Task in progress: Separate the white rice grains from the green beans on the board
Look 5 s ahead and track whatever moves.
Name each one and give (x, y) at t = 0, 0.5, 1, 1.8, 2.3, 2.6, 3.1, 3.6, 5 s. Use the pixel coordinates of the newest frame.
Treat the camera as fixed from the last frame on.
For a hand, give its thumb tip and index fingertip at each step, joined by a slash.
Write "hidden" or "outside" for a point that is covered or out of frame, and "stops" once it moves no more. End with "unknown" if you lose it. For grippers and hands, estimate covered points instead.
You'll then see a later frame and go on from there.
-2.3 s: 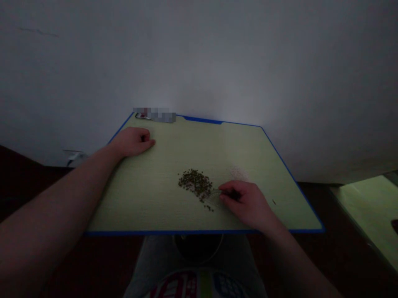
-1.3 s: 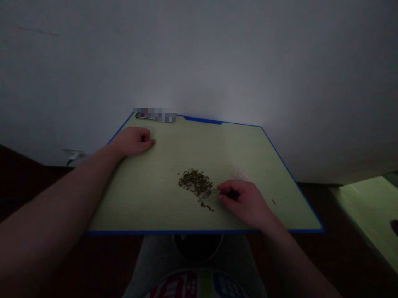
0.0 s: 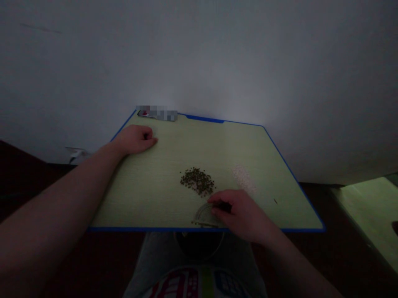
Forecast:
clear plastic protractor: (206, 215) (206, 218) (215, 213) (228, 205) (225, 218) (224, 209) (206, 159) (203, 168) (206, 171)
right hand: (215, 210)/(205, 209) (213, 214)/(205, 212) (190, 232)/(174, 241) (236, 202)/(230, 198) (232, 215)/(224, 210) (231, 206)/(224, 201) (216, 158)/(203, 152) (211, 166)/(201, 163) (208, 169)/(202, 166)

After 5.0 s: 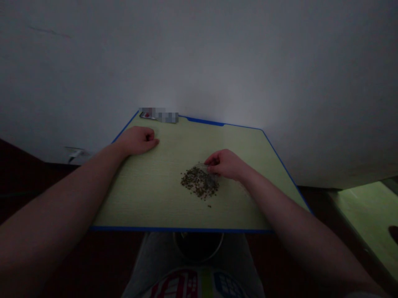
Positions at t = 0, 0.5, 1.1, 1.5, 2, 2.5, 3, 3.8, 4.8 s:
clear plastic protractor: (207, 172) (208, 172) (219, 157) (216, 158) (207, 154) (219, 158) (222, 159) (231, 177) (232, 186)
right hand: (209, 170)/(203, 167) (212, 168)/(207, 165) (223, 156)/(217, 152) (220, 152)/(213, 150) (210, 146)/(203, 151) (222, 152)/(217, 154) (225, 155)/(216, 153) (234, 172)/(224, 170) (238, 181)/(228, 177)

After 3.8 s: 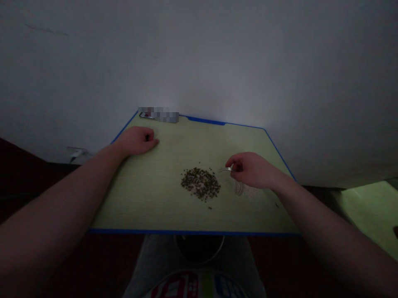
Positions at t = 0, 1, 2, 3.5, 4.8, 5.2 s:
clear plastic protractor: (232, 179) (233, 187) (236, 171) (223, 173) (218, 162) (230, 185)
right hand: (235, 173)/(225, 171) (239, 183)/(229, 178) (239, 166)/(231, 162) (230, 169)/(221, 164) (224, 159)/(214, 155) (236, 182)/(228, 175)

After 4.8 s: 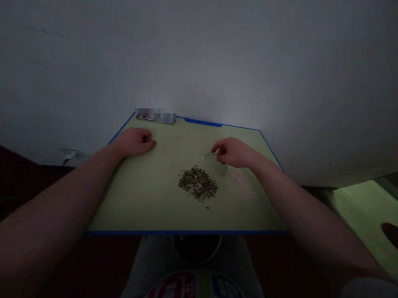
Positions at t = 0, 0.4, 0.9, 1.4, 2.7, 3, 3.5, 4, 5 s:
clear plastic protractor: (215, 163) (227, 185) (225, 173) (215, 158) (212, 203) (210, 218) (211, 221) (212, 222) (225, 194)
left hand: (155, 143)/(147, 145) (156, 143)/(147, 145) (155, 143)/(146, 145) (155, 143)/(147, 146) (141, 139)/(146, 139) stops
right hand: (221, 160)/(211, 156) (233, 182)/(224, 176) (232, 172)/(224, 165) (220, 156)/(211, 152) (224, 208)/(206, 203) (225, 219)/(203, 216) (219, 215)/(204, 215) (217, 215)/(205, 214) (233, 192)/(222, 186)

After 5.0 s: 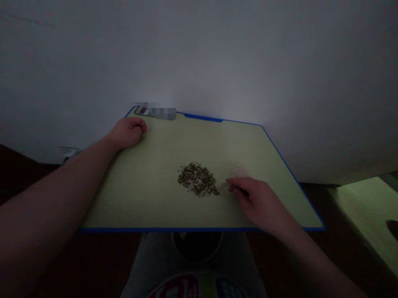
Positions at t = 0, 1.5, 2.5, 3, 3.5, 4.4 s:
clear plastic protractor: (226, 190) (225, 202) (226, 198) (220, 200) (214, 217) (211, 207)
right hand: (235, 187)/(223, 181) (236, 198)/(222, 194) (236, 196)/(221, 191) (230, 197)/(215, 192) (222, 210)/(208, 208) (223, 229)/(206, 216)

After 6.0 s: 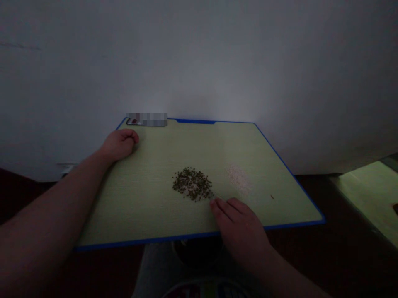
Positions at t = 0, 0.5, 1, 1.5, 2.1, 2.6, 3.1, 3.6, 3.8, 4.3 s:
clear plastic protractor: (212, 198) (225, 192) (219, 184) (216, 157) (199, 165) (222, 196) (235, 200) (229, 211) (226, 211) (223, 203)
right hand: (224, 215)/(209, 204) (235, 208)/(220, 199) (226, 196)/(215, 188) (220, 158)/(214, 152) (202, 161)/(194, 158) (223, 186)/(215, 180) (241, 201)/(232, 196) (236, 210)/(224, 207) (233, 209)/(221, 204) (230, 203)/(216, 195)

